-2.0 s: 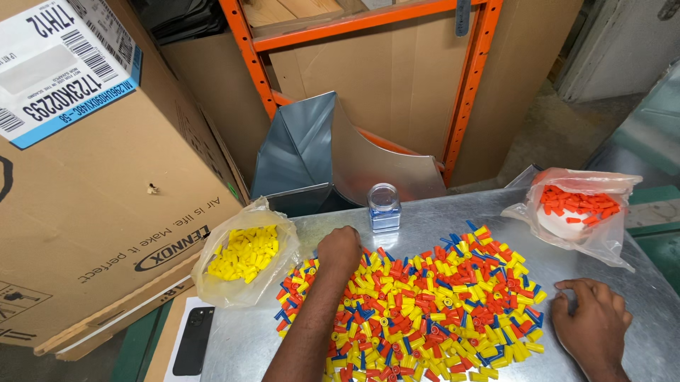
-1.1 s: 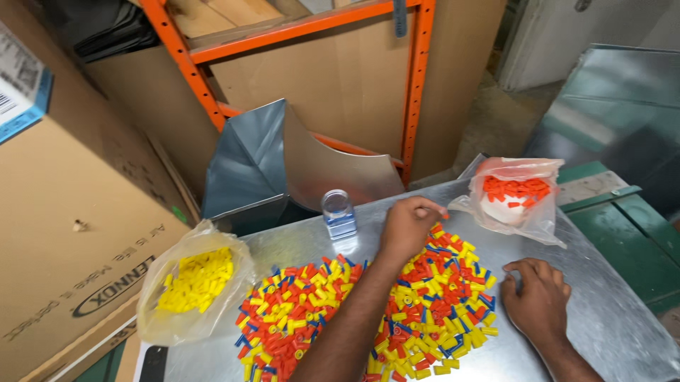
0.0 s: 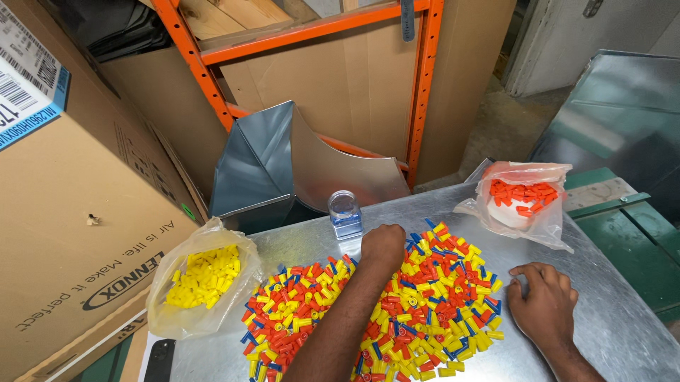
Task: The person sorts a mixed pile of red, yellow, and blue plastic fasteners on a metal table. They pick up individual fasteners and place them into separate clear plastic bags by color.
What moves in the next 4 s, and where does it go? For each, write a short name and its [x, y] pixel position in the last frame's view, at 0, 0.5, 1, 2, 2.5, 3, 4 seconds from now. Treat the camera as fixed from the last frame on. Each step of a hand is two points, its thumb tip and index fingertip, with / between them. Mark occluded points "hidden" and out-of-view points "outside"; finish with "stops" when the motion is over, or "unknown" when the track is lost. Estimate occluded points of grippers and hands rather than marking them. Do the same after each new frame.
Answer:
left hand: [403, 256]/[402, 242] [401, 235]/[402, 236] [442, 211]/[449, 208] [425, 245]/[425, 233] [411, 253]/[415, 239] [425, 227]/[426, 235] [275, 266]/[274, 255]

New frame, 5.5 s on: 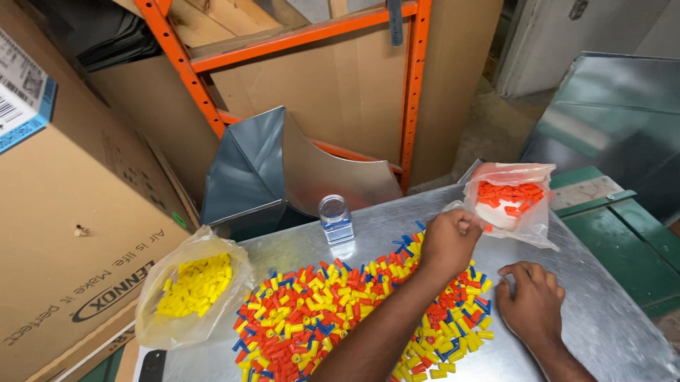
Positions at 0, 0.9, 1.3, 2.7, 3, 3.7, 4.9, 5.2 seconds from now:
red plastic fastener: hidden hidden hidden [394, 245] [490, 224] hidden hidden hidden
left hand: [478, 225]/[481, 229] [337, 257]/[330, 253] [337, 252]/[339, 244] [390, 238]/[396, 236] [491, 224]/[486, 221] [362, 257]/[364, 242] [311, 246]/[318, 245] [318, 267]/[325, 257]

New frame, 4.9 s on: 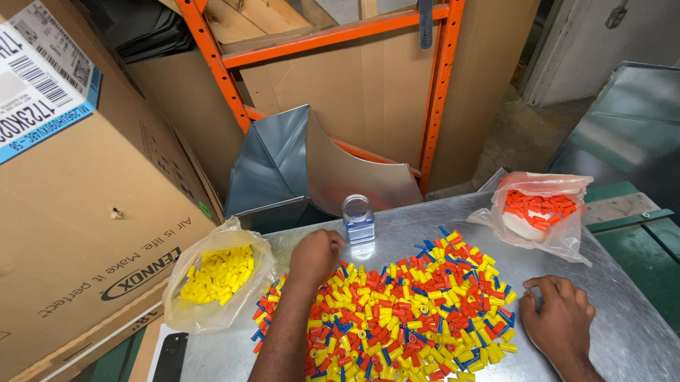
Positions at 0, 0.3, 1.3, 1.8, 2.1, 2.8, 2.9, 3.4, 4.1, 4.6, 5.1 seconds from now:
red plastic fastener: hidden [340, 262] [527, 237] hidden hidden hidden hidden hidden hidden hidden hidden
red plastic fastener: hidden hidden hidden hidden hidden hidden [417, 245] [511, 228] hidden hidden hidden
left hand: [335, 246]/[342, 245] [339, 267]/[347, 257] [525, 241]/[521, 236] [420, 223]/[427, 223] [378, 250]/[385, 255] [404, 256]/[413, 258] [406, 242]/[415, 246] [508, 222]/[503, 219] [408, 259]/[408, 253] [413, 260]/[410, 249] [467, 230]/[471, 229]

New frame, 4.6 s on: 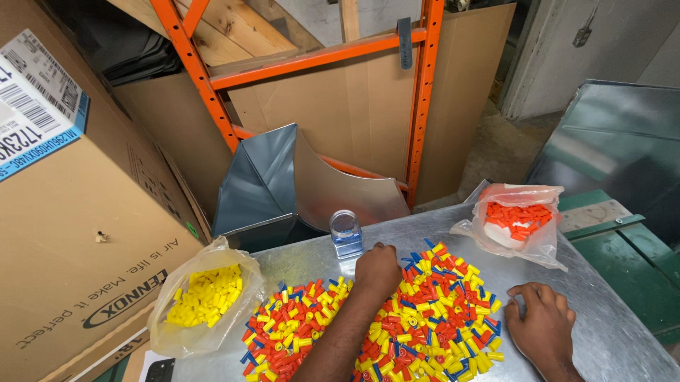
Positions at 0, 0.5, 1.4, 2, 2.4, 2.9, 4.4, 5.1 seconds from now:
yellow plastic fastener: hidden hidden hidden hidden [374, 258] [231, 290] hidden hidden
left hand: [400, 270]/[396, 259] [449, 238]/[453, 237] [379, 263]/[386, 267] [381, 281]/[388, 283] [374, 265]/[376, 259] [240, 296]/[229, 282] [292, 282]/[297, 279] [305, 283]/[310, 270]

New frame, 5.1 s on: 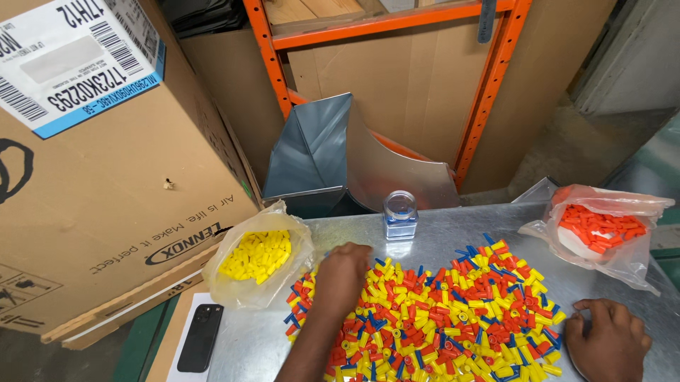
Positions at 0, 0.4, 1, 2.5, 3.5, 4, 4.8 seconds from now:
left hand: [363, 258]/[369, 246] [388, 266]/[394, 254] [350, 263]/[353, 255] [401, 232]/[407, 232] [409, 253]/[410, 255] [401, 276]/[406, 264] [280, 245]/[274, 239]

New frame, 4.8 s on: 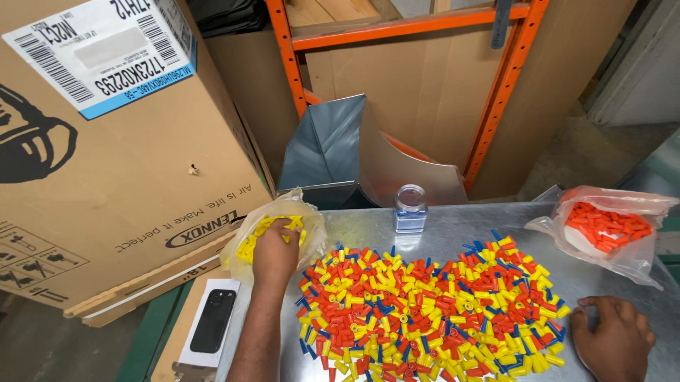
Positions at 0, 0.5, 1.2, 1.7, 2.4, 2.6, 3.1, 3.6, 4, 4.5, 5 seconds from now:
red plastic fastener: hidden hidden [377, 234] [523, 243] hidden hidden hidden hidden hidden hidden hidden
yellow plastic fastener: hidden hidden hidden hidden hidden hidden hidden hidden [399, 243] [306, 233] hidden
left hand: [298, 228]/[292, 223] [374, 250]/[377, 240] [373, 230]/[376, 226] [521, 253]/[527, 251] [492, 235]/[496, 239] [418, 243]/[421, 244] [391, 264]/[401, 257] [391, 266]/[400, 257] [394, 246]/[397, 238] [310, 240]/[305, 226] [382, 247]/[384, 235]

